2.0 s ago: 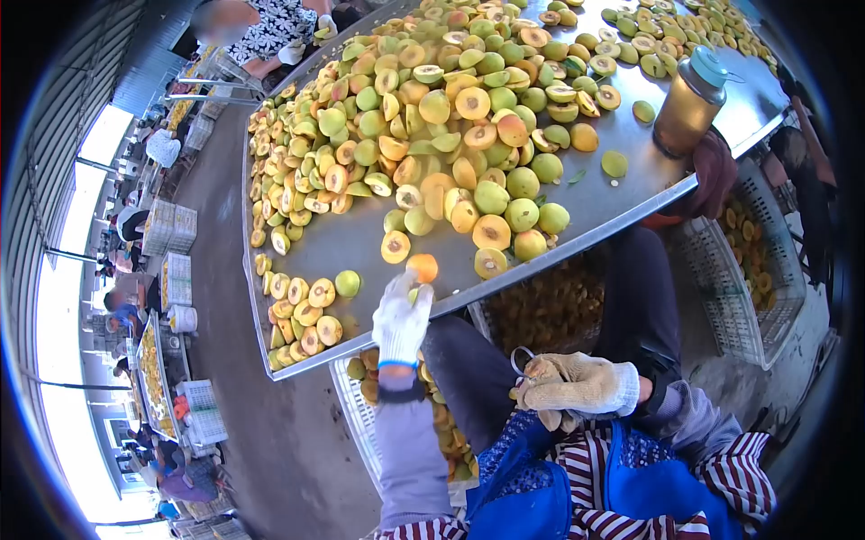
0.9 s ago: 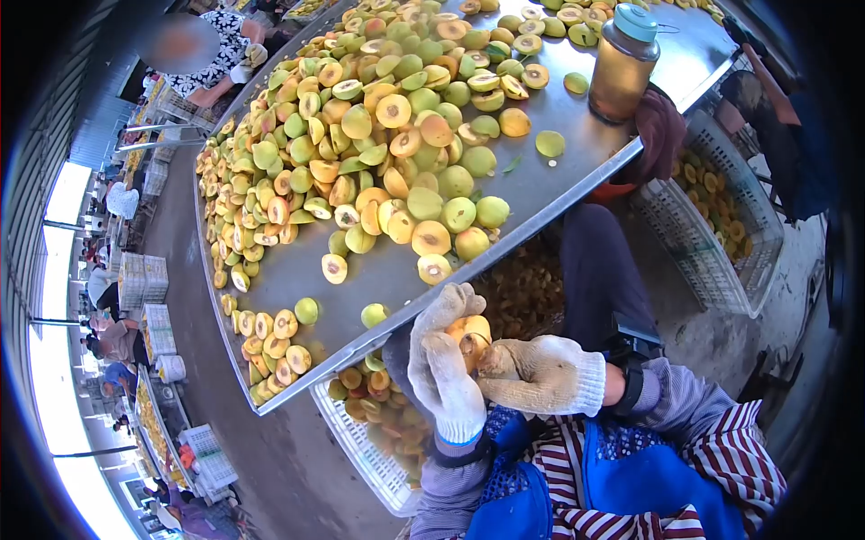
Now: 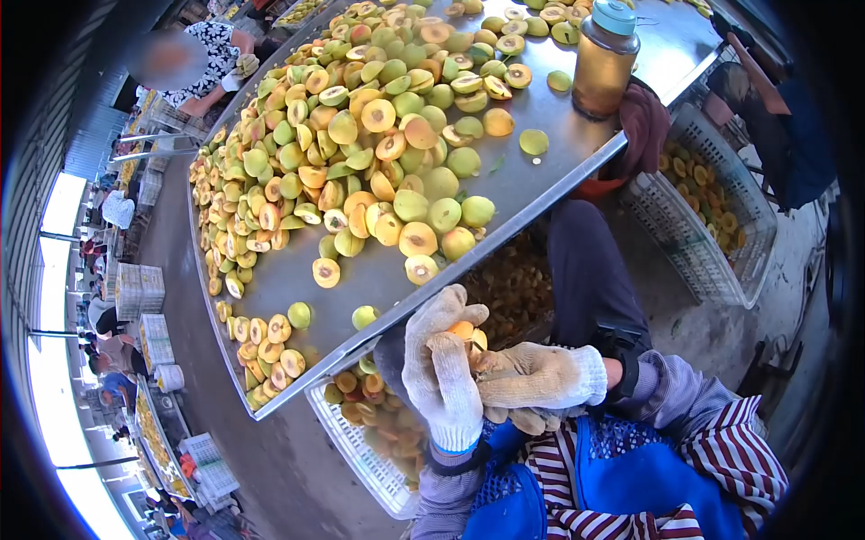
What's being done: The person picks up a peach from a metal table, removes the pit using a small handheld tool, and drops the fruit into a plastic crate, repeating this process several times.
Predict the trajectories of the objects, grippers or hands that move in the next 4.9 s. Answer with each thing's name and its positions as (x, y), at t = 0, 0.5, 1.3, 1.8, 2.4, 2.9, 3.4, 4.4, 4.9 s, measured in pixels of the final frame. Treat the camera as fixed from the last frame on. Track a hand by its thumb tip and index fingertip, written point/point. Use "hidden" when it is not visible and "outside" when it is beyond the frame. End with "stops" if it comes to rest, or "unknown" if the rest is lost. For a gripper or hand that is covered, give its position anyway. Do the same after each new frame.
metal loop pitting tool: (476, 355) (489, 390) (499, 379) (485, 353) (479, 326) (477, 326) (488, 335) (482, 341) (507, 376)
orange peach half: (466, 339) (488, 368) (502, 358) (361, 376) hidden hidden hidden hidden hidden
yellow-green peach half: (420, 269) (420, 269) (420, 269) (420, 269) (421, 273) (466, 315) (486, 318) (475, 330) (514, 344)
left hand: (440, 339)/(452, 297) (452, 361)/(486, 324) (460, 373)/(498, 322) (370, 358)/(357, 349) (416, 271)/(410, 248) (410, 302)/(449, 271) (457, 322)/(472, 277) (425, 328)/(450, 287) (490, 342)/(511, 315)
right hand: (480, 392)/(502, 412) (512, 407)/(523, 437) (516, 388)/(498, 415) (509, 372)/(516, 406) (481, 361)/(498, 375) (480, 361)/(487, 374) (493, 374)/(510, 399) (485, 377)/(479, 380) (527, 383)/(526, 423)

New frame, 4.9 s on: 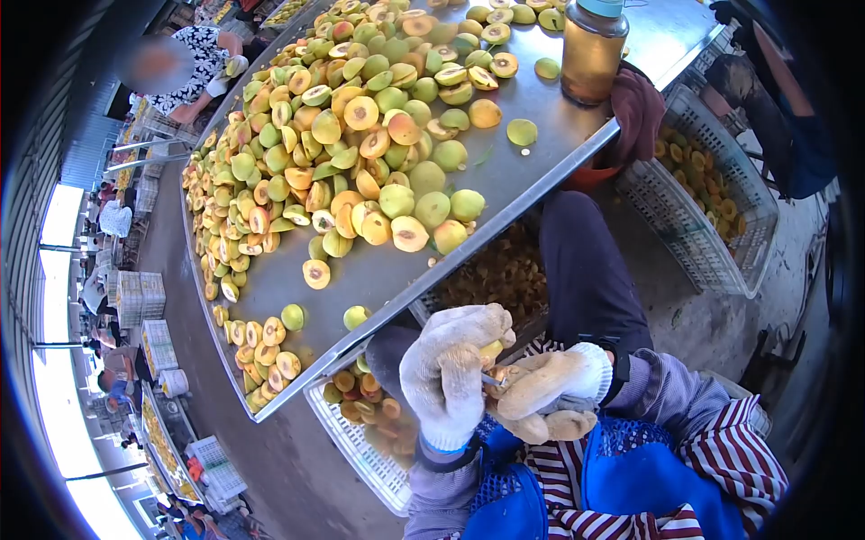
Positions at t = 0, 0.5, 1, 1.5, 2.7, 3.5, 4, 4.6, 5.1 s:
metal loop pitting tool: (492, 381) (488, 376) (475, 380) (466, 348) (455, 328) (472, 374) (467, 370) (452, 340) (452, 314)
yellow-green peach half: (489, 352) (482, 345) (469, 370) hidden hidden hidden hidden hidden hidden
yellow-orange peach half: (408, 234) (408, 234) (408, 234) (408, 234) (416, 310) (467, 342) (351, 377) hidden hidden
yellow peach half: (376, 228) (376, 228) (376, 228) (376, 228) (376, 228) (376, 228) (376, 228) (408, 251) (432, 306)
left hand: (463, 351)/(489, 320) (468, 338)/(478, 308) (398, 346)/(466, 323) (375, 338)/(361, 325) (381, 304)/(397, 262) (440, 346)/(454, 303) (310, 363)/(339, 341) (410, 246)/(395, 240) (385, 286)/(429, 271)
right hand: (512, 388)/(512, 429) (493, 399)/(500, 433) (498, 400)/(505, 429) (488, 373)/(500, 395) (463, 371)/(469, 358) (488, 399)/(512, 433) (492, 398)/(514, 418) (456, 375)/(474, 381) (458, 357)/(458, 345)

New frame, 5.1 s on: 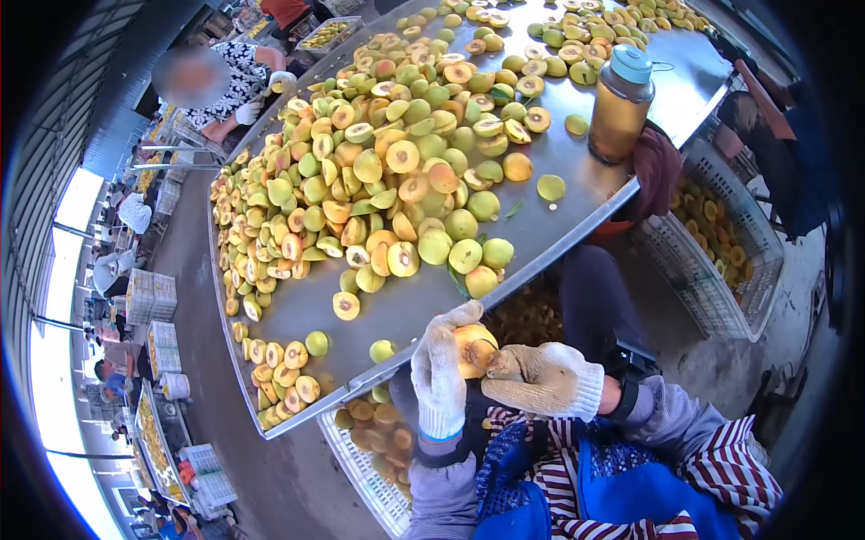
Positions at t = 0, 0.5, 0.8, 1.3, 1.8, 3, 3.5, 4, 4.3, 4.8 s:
metal loop pitting tool: (487, 356) (496, 375) (502, 377) (510, 407) (493, 408) (492, 335) (492, 347) (514, 344) (502, 353) (511, 369)
yellow peach half: (472, 350) (495, 365) (501, 363) (517, 394) hidden hidden hidden hidden hidden hidden
orange peach half: hidden hidden hidden hidden hidden (439, 297) (493, 335) (476, 341) (490, 348) (503, 347)
left hand: (435, 330)/(468, 317) (439, 327)/(506, 321) (471, 354)/(496, 324) (476, 371)/(527, 360) (373, 399)/(360, 393) (410, 276)/(430, 267) (459, 322)/(483, 296) (463, 335)/(467, 305) (450, 341)/(469, 303) (476, 344)/(478, 307)
right hand: (490, 394)/(488, 383) (505, 408)/(516, 423) (510, 411)/(526, 432) (529, 417)/(532, 448) (516, 433)/(533, 450) (494, 361)/(505, 375) (500, 387)/(494, 371) (513, 383)/(516, 372) (507, 395)/(505, 374) (510, 398)/(520, 419)

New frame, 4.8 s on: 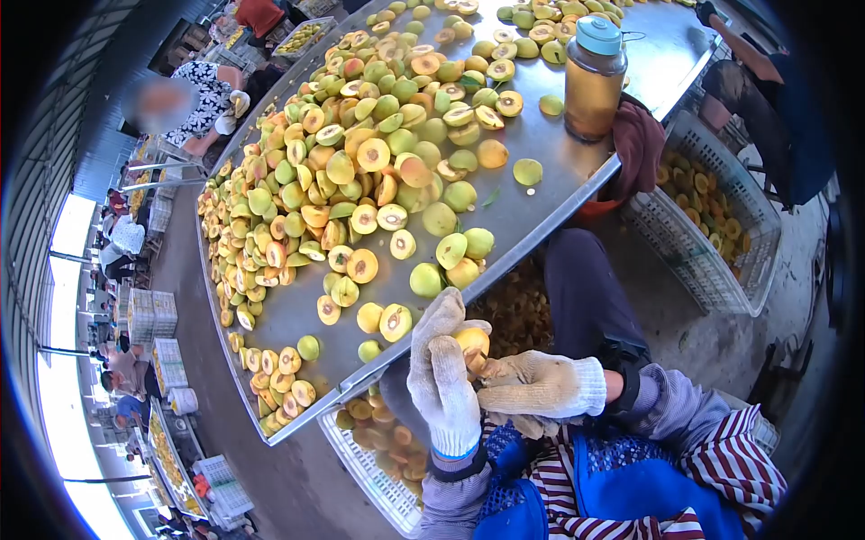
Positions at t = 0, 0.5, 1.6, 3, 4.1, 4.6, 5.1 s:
metal loop pitting tool: (482, 367) (497, 391) (489, 362) (485, 376) hidden hidden (510, 394)
orange peach half: (470, 346) (498, 364) hidden hidden hidden hidden hidden
pale yellow peach half: (403, 244) (403, 244) (408, 242) (485, 386) (587, 385) (611, 420) (554, 393)
left hand: (438, 345)/(444, 305) (471, 371)/(493, 335) (417, 250)/(397, 235) (433, 346)/(500, 319) (518, 377)/(517, 352) (525, 387)/(543, 363) (472, 351)/(530, 354)
right hand: (481, 398)/(497, 417) (509, 408)/(521, 436) (502, 398)/(511, 413) (492, 415)/(499, 423) (532, 421)/(557, 449) (547, 456)/(565, 475) (526, 420)/(543, 441)

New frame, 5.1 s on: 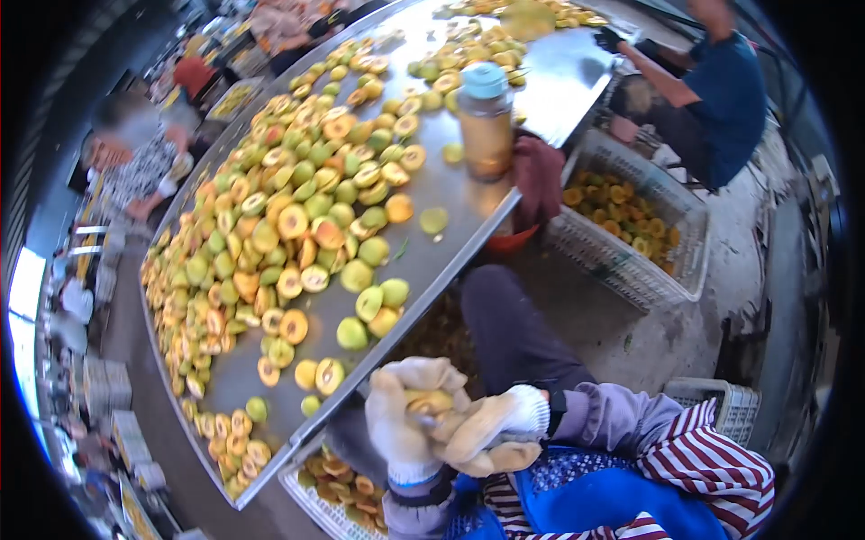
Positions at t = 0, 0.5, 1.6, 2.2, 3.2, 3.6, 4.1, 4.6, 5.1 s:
metal loop pitting tool: (424, 420) (421, 427) (387, 396) (394, 393) (399, 403) (405, 401) (423, 425) (418, 438) (402, 421)
pale yellow peach half: (428, 404) (345, 430) hidden hidden hidden hidden hidden hidden hidden
orange peach half: (293, 325) (293, 325) (320, 327) (357, 383) (383, 397) (387, 392) (404, 401) (340, 440) hidden
left hand: (370, 381)/(427, 380) (302, 416)/(337, 400) (321, 328)/(302, 319) (332, 381)/(343, 348) (339, 396)/(364, 358) (338, 390)/(368, 345) (389, 410)/(387, 368) (291, 434)/(326, 405) (361, 339)/(350, 314)
right hand: (443, 440)/(467, 458) (448, 460)/(468, 470) (399, 428)/(426, 430) (398, 424)/(397, 411) (412, 436)/(409, 420) (412, 434)/(441, 448) (436, 450)/(458, 469) (446, 465)/(474, 475) (421, 450)/(448, 454)

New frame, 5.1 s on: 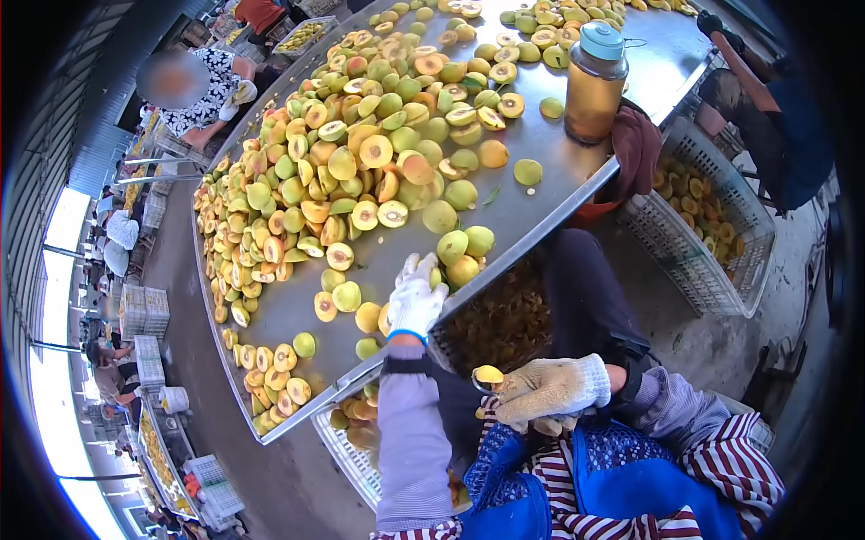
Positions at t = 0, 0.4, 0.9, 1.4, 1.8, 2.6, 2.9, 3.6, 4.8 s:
metal loop pitting tool: (485, 382) (482, 360) (530, 324) (512, 353) (483, 377) (486, 381) (500, 381) (515, 379) (551, 424)
green peach half: (428, 275) (458, 326) (471, 360) (479, 357) (445, 373) (471, 378) (490, 362) (509, 359) (564, 398)
left hand: (438, 285)/(430, 256) (432, 309)/(450, 283) (450, 345)/(467, 324) (487, 345)/(465, 327) (387, 371)/(425, 328) (446, 395)/(453, 337) (468, 365)/(475, 319) (515, 325)/(510, 318) (570, 389)/(565, 352)
right hand: (501, 416)/(523, 424) (493, 390)/(488, 376) (504, 343)/(505, 315) (489, 368)/(487, 330) (478, 420)/(488, 394) (491, 430)/(500, 437) (504, 429)/(522, 438) (519, 420)/(531, 429) (560, 461)/(576, 471)

